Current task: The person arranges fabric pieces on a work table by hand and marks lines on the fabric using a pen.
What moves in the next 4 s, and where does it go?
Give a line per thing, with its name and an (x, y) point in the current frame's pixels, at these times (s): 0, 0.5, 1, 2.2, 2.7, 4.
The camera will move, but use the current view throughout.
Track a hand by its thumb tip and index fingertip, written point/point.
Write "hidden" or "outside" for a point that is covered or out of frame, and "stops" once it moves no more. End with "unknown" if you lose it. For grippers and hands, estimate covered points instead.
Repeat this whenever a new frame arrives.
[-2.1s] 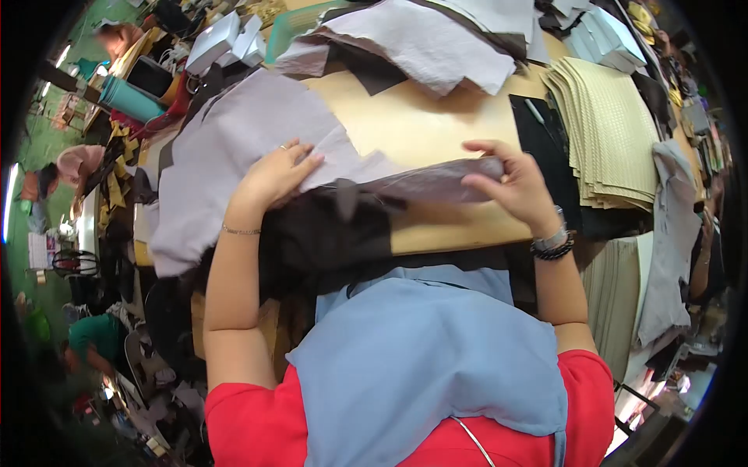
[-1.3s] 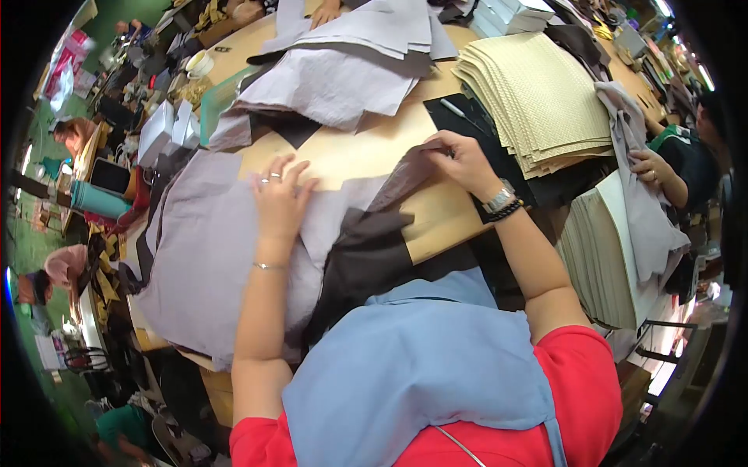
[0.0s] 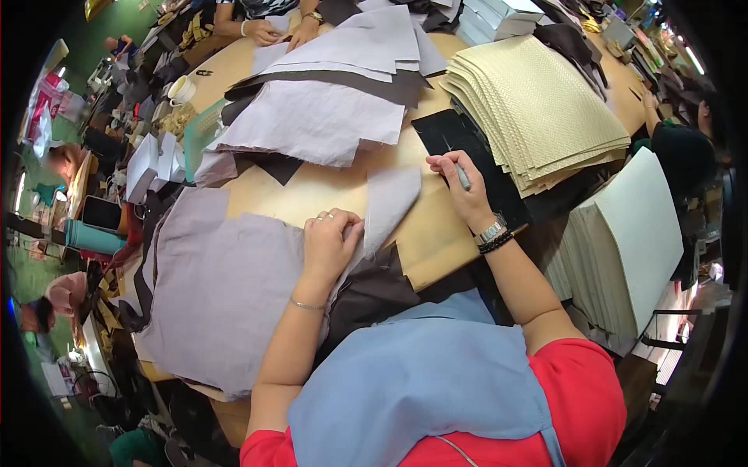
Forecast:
lavender fabric panel with dark lining: (251, 280) (242, 286) (235, 292) (251, 286) (259, 287) (251, 285)
gray-green pen: (460, 174) (404, 212) (435, 224) (426, 219) (434, 228) (425, 219)
left hand: (357, 225)/(353, 223) (314, 212)/(322, 216) (312, 228)/(319, 232) (362, 236)/(353, 208) (385, 256)/(359, 212) (381, 260)/(349, 207)
right hand: (442, 160)/(436, 162) (365, 223)/(388, 210) (389, 235)/(418, 215) (409, 222)/(406, 209) (413, 238)/(409, 211) (390, 219)/(417, 214)

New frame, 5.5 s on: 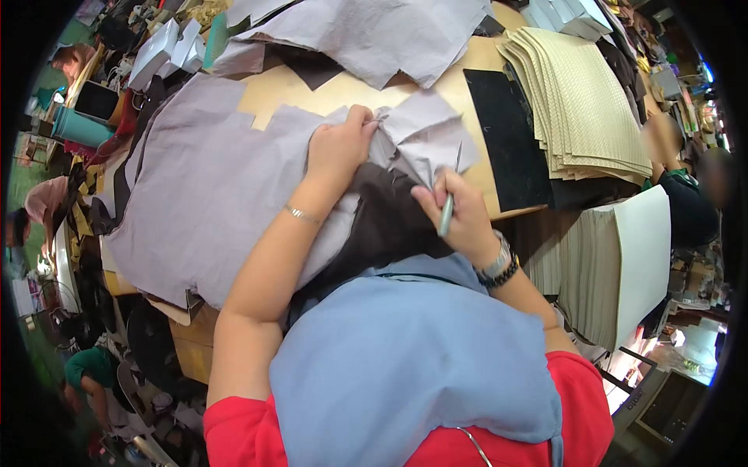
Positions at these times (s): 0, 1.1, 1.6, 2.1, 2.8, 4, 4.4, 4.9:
lavender fabric panel with dark lining: (245, 193) (271, 180) (256, 190) (253, 193) (262, 192) (276, 176) stops
gray-green pen: (448, 208) (466, 175) (481, 170) (443, 216) (451, 204) (521, 109) (515, 110) (497, 121)
left hand: (377, 123)/(366, 120) (409, 218)/(404, 212) (406, 195)/(401, 144) (399, 215)/(404, 145) (422, 185)/(423, 140) (443, 178)/(452, 132) unknown
right hand: (416, 192)/(444, 200) (443, 168)/(453, 149) (457, 167)/(468, 150) (427, 213)/(419, 201) (433, 197)/(435, 186) (492, 112)/(495, 108) (487, 112)/(491, 109) (481, 120)/(483, 113)

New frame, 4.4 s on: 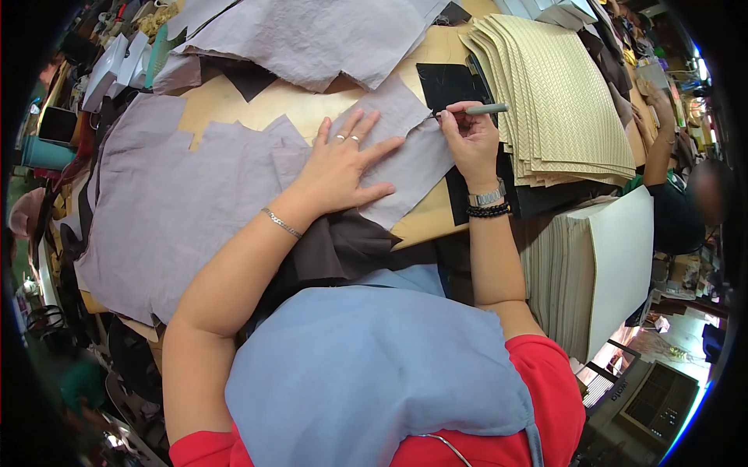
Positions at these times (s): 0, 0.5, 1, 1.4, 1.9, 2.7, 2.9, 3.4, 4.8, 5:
lavender fabric panel with dark lining: (211, 200) (210, 200) (209, 199) (214, 198) (205, 187) (205, 186) (204, 188) stops
gray-green pen: (475, 110) (452, 124) (478, 110) (466, 109) (467, 107) (445, 139) (439, 163) (432, 163) (425, 172) (420, 172)
right hand: (442, 113)/(446, 109) (433, 123)/(435, 115) (446, 113)/(449, 108) (436, 117)/(442, 109) (444, 109)/(443, 107) (417, 146)/(418, 144) (412, 159)/(412, 154) (403, 164)/(407, 163) (396, 174)/(398, 170) (391, 175)/(392, 171)

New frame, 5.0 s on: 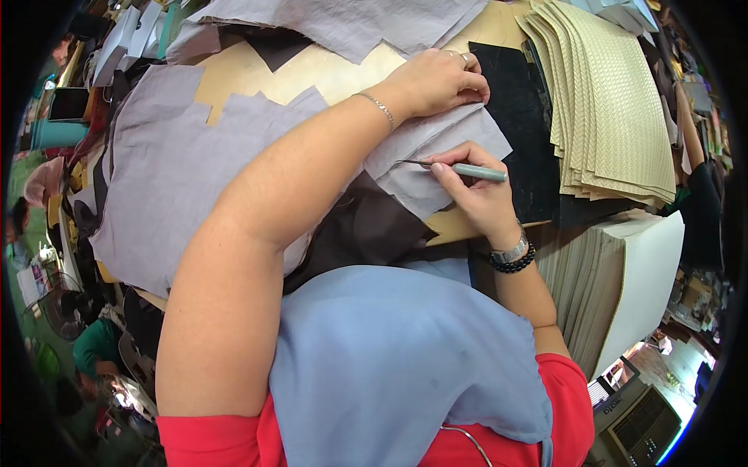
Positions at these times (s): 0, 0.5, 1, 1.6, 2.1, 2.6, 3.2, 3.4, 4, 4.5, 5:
lavender fabric panel with dark lining: (216, 166) (217, 165) (214, 167) (226, 192) (225, 193) (219, 193) (211, 198) (215, 202) hidden hidden hidden
gray-green pen: (465, 169) (436, 148) (447, 175) (465, 193) (438, 201) (405, 200) (424, 215) (416, 220) (414, 216) (407, 219) (406, 220)
left hand: (480, 102)/(478, 99) (480, 102)/(478, 100) (477, 102)/(479, 97) (387, 211)/(374, 155) (389, 213)/(381, 150) stops
right hand: (434, 169)/(435, 164) (414, 158)/(416, 162) (420, 182)/(422, 184) (437, 163)/(437, 161) (422, 169)/(424, 167) (403, 173)/(405, 174) (411, 176)/(410, 176) (421, 166)/(422, 163) (417, 167)/(420, 165) stops

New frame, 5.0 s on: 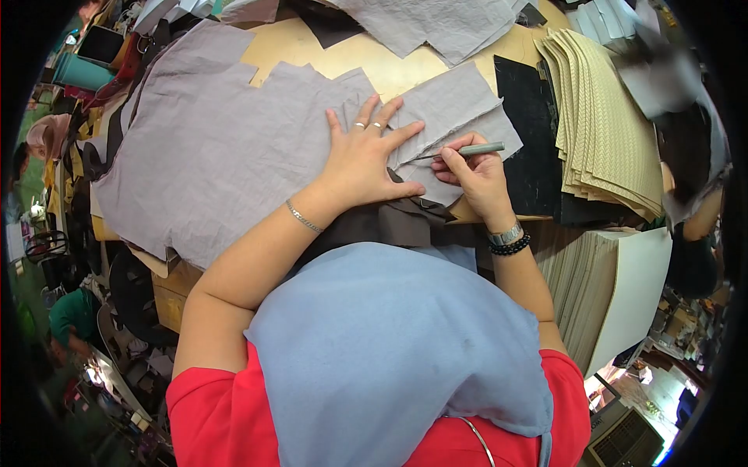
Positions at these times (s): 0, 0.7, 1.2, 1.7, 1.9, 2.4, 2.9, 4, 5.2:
lavender fabric panel with dark lining: hidden (250, 152) (243, 144) (229, 151) (222, 143) (222, 146) (218, 142) (220, 137) (225, 137)
gray-green pen: (469, 151) (459, 153) (458, 144) (524, 91) (495, 94) stops
right hand: (443, 150)/(446, 148) (433, 154)/(436, 152) (441, 149)/(439, 151) (519, 101)/(529, 89) (473, 125)/(480, 109) (467, 128)/(467, 111) (465, 128)/(463, 109) (459, 136)/(445, 116) (465, 126)/(464, 110)

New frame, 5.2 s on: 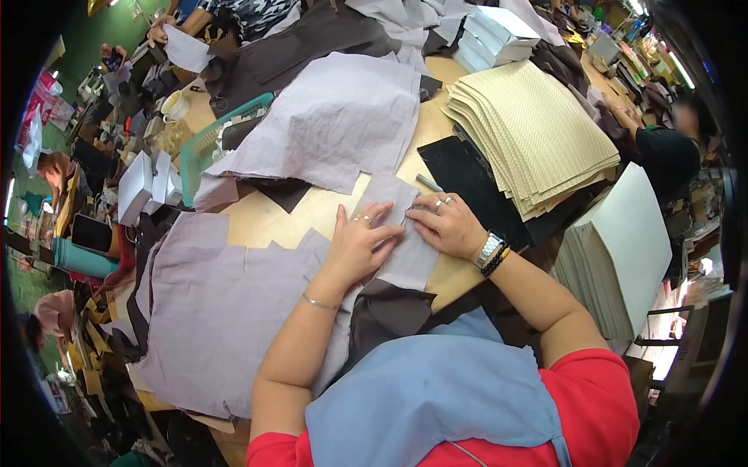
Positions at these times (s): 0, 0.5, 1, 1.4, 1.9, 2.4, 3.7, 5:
left hand: (392, 243)/(398, 233) (391, 240)/(396, 226) (389, 240)/(393, 229) (389, 240)/(395, 224) (405, 248)/(401, 214) (407, 250)/(404, 216) (400, 255)/(395, 236) (385, 292)/(377, 277)
right hand: (420, 225)/(413, 214) (420, 224)/(415, 209) (417, 228)/(411, 218) (418, 225)/(413, 207) (418, 220)/(420, 191) (416, 222)/(415, 195) (416, 232)/(407, 219) (411, 261)/(389, 249)

